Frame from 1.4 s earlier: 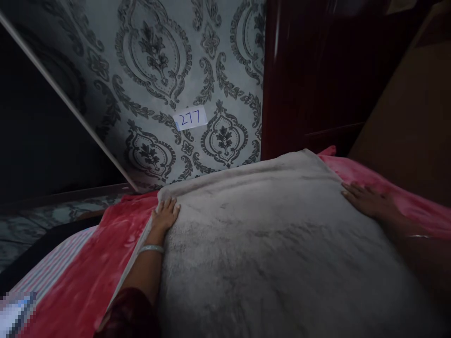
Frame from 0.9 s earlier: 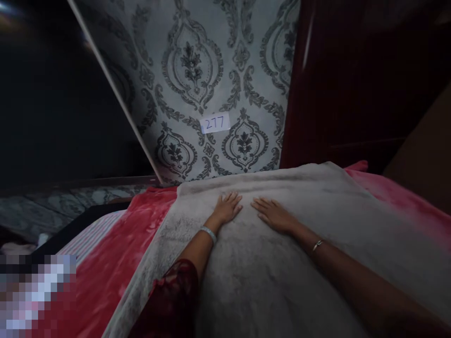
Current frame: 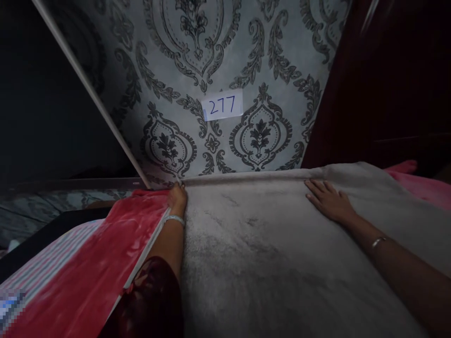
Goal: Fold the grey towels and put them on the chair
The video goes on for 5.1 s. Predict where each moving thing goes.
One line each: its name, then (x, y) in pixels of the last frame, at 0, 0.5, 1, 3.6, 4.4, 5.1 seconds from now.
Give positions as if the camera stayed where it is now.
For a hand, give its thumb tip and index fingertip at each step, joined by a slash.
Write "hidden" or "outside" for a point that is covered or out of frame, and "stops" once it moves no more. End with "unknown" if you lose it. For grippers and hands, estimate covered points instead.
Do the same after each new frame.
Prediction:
grey towel: (289, 255) (299, 293) outside (284, 274) (288, 263) (319, 312)
left hand: (190, 187)/(183, 183) (250, 219)/(250, 204) (192, 266)/(185, 244) (214, 209)/(209, 197) (191, 201)/(185, 194) (196, 265)/(194, 241)
right hand: (308, 194)/(305, 183) (271, 223)/(264, 207) outside (397, 214)/(391, 202) (394, 197)/(390, 192) outside

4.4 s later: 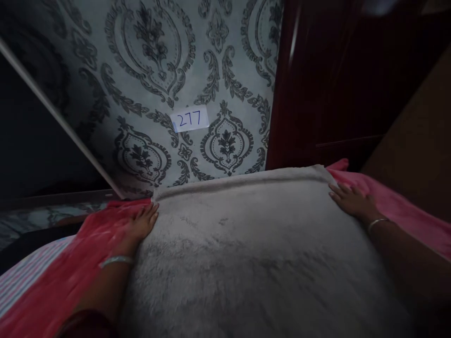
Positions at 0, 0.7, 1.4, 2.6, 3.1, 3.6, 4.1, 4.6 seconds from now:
grey towel: (254, 255) (272, 291) outside (266, 310) (259, 294) (260, 281) (256, 259) (275, 301)
left hand: (167, 209)/(161, 202) (170, 268)/(169, 246) outside (153, 280)/(146, 257) (185, 239)/(183, 224) (220, 214)/(221, 202) (166, 217)/(169, 206) (183, 251)/(175, 237)
right hand: (332, 191)/(331, 186) (397, 265)/(390, 244) outside unknown

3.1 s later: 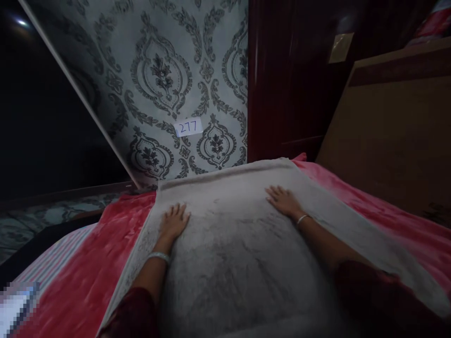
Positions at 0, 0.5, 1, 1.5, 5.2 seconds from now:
grey towel: (243, 244) (244, 238) (241, 226) (253, 244) (253, 250)
left hand: (189, 214)/(186, 206) (214, 196)/(214, 188) (172, 203)/(172, 196) (189, 220)/(182, 214) (141, 230)/(143, 226)
right hand: (268, 199)/(266, 191) (238, 194)/(232, 186) (289, 185)/(288, 180) (292, 214)/(292, 207) (353, 194)/(345, 199)

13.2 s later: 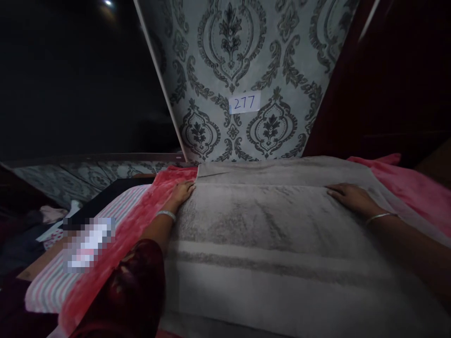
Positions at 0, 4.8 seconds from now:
left hand: (193, 187)/(195, 185) (142, 240)/(141, 245)

